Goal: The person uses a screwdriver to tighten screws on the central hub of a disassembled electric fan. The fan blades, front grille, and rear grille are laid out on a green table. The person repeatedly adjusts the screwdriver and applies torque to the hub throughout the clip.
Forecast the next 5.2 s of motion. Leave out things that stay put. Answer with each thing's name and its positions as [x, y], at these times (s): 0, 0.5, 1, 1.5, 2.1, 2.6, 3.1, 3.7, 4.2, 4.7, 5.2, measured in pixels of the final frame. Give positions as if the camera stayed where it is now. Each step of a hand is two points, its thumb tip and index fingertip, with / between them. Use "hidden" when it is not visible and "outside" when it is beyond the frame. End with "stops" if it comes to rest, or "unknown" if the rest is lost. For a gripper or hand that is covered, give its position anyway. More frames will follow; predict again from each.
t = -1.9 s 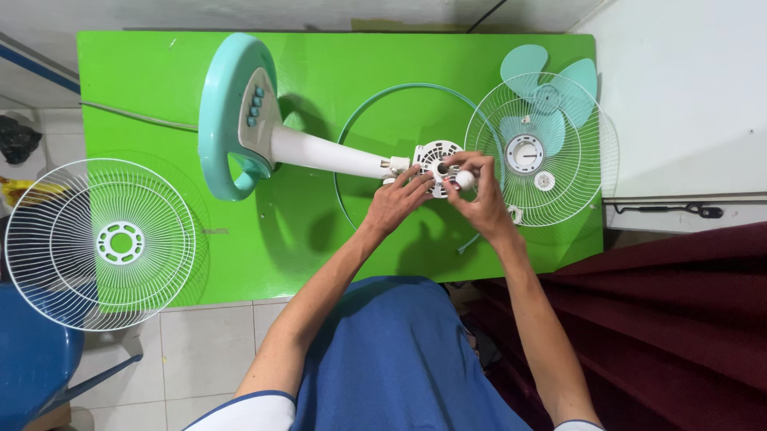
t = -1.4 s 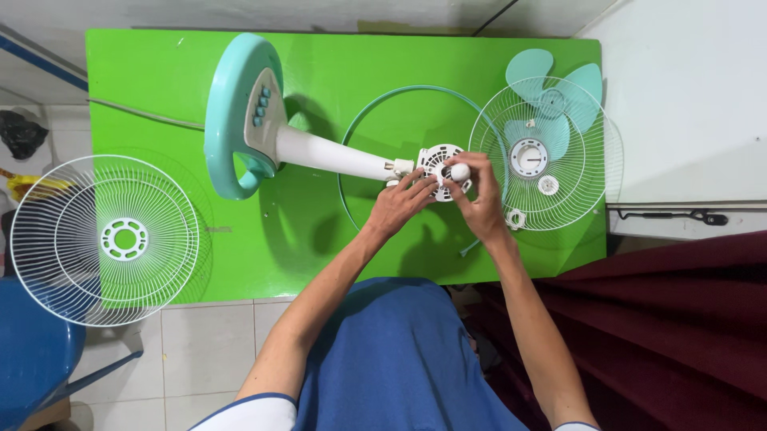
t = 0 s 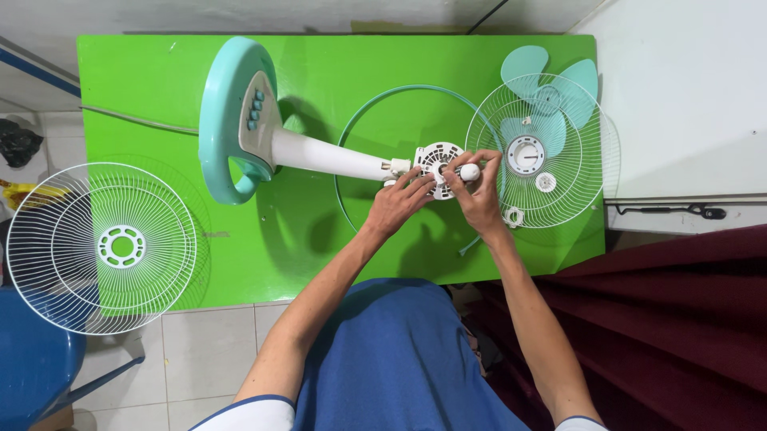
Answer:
screwdriver with red, black and white handle: [463, 174] [457, 175] [454, 170] [447, 159] [450, 156] [453, 156] [455, 157] [451, 159] [443, 154] stops
right hand: [447, 173]/[468, 158] [443, 178]/[465, 161] [443, 176]/[456, 158] [448, 164]/[441, 145] [456, 157]/[441, 135] [442, 159]/[455, 139] [444, 160]/[461, 142] [442, 162]/[455, 143] [438, 161]/[443, 138] [453, 150]/[440, 139] [453, 154]/[441, 132]

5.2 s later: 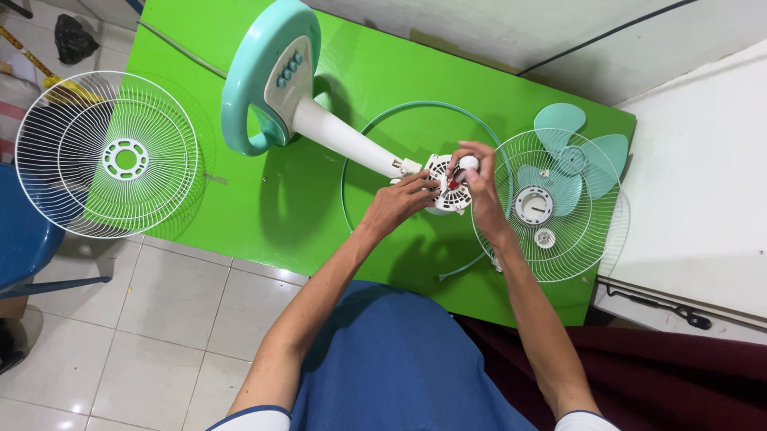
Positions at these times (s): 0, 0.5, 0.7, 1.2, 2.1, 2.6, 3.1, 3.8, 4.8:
right hand: [467, 174]/[463, 150] [455, 174]/[475, 161] [457, 172]/[477, 155] [455, 168]/[473, 158] [475, 165]/[461, 147] [456, 170]/[473, 157] [453, 171]/[471, 159] [462, 163]/[478, 156] [496, 162]/[475, 141]

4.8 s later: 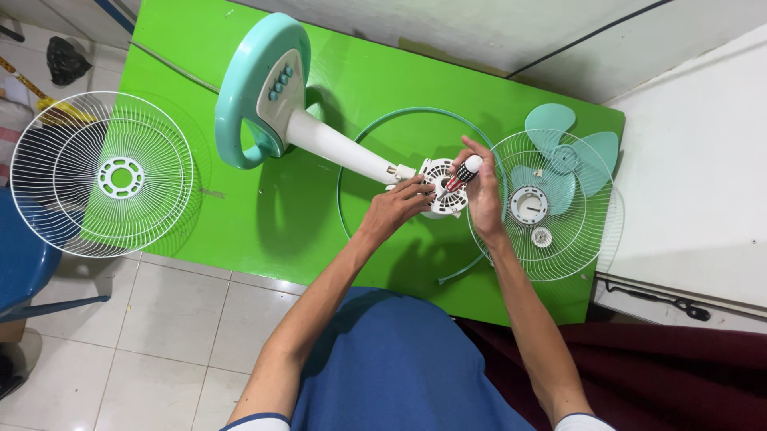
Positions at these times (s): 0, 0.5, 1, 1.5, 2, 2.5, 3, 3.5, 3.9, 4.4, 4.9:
right hand: [487, 164]/[465, 145] [460, 169]/[473, 163] [461, 169]/[454, 158] [474, 165]/[459, 151] [450, 174]/[466, 165] [453, 174]/[452, 160] [465, 171]/[456, 152] [444, 171]/[460, 159] [452, 162]/[445, 155] [461, 182]/[450, 165] [443, 175]/[458, 162]

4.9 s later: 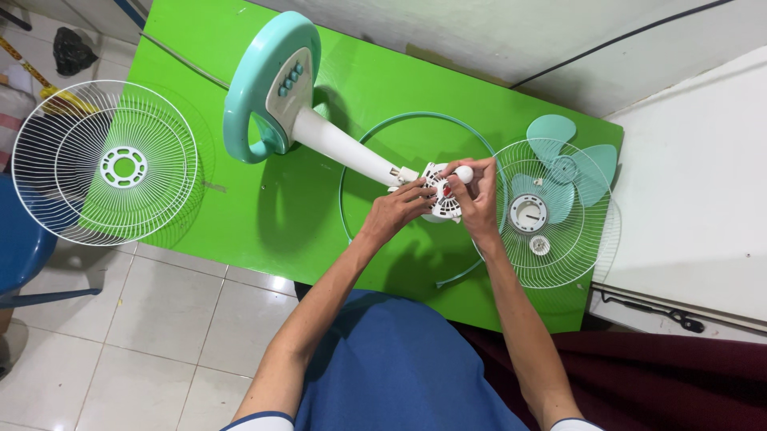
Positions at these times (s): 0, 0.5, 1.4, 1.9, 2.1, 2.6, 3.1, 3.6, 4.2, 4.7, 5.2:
screwdriver with red, black and white handle: [458, 180] [457, 177] [452, 189] [458, 201] [454, 211] [449, 223] [436, 208] [461, 216] [453, 215] [442, 219] [457, 204]
left hand: [426, 213]/[431, 203] [426, 212]/[430, 202] [420, 227]/[436, 172] [418, 229]/[443, 175] [417, 226]/[441, 173] [412, 228]/[436, 175] stops
right hand: [448, 176]/[463, 164] [457, 175]/[452, 163] [446, 186]/[444, 180] [452, 204]/[458, 191] [443, 196]/[461, 199] [445, 207]/[451, 211] [432, 208]/[436, 190] [476, 211]/[474, 209] [445, 203]/[459, 208] [433, 206]/[443, 209] [449, 196]/[464, 193]

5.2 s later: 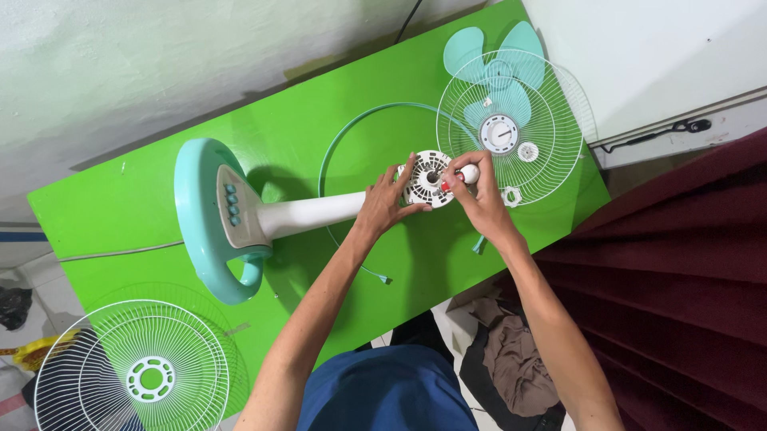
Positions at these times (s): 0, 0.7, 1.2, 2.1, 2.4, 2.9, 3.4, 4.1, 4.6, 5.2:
screwdriver with red, black and white handle: [459, 178] [457, 178] [462, 172] [457, 183] [457, 186] [452, 189] [453, 185] [476, 193] [450, 180] [457, 182]
right hand: [447, 178]/[457, 164] [437, 183]/[451, 165] [455, 168]/[463, 157] [446, 186]/[455, 168] [443, 187]/[455, 171] [439, 182]/[453, 172] [438, 177]/[455, 168] [469, 182]/[470, 179] [451, 176]/[440, 177] [451, 170]/[445, 188]

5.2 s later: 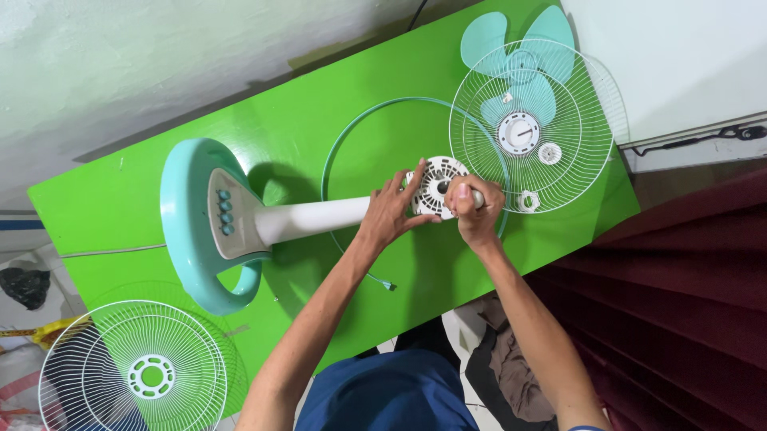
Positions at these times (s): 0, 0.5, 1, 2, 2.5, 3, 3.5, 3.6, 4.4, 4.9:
screwdriver with red, black and white handle: [469, 200] [464, 196] [460, 192] [463, 182] [467, 187] [478, 187] [466, 192] [468, 194] [470, 199] [468, 193]
right hand: [463, 188]/[455, 205] [461, 181]/[450, 193] [463, 169]/[450, 182] [467, 161]/[455, 169] [450, 176]/[464, 187] [477, 160]/[469, 182] [473, 183]/[462, 184] [465, 186]/[463, 196] [470, 177]/[457, 199] [474, 169]/[455, 184]

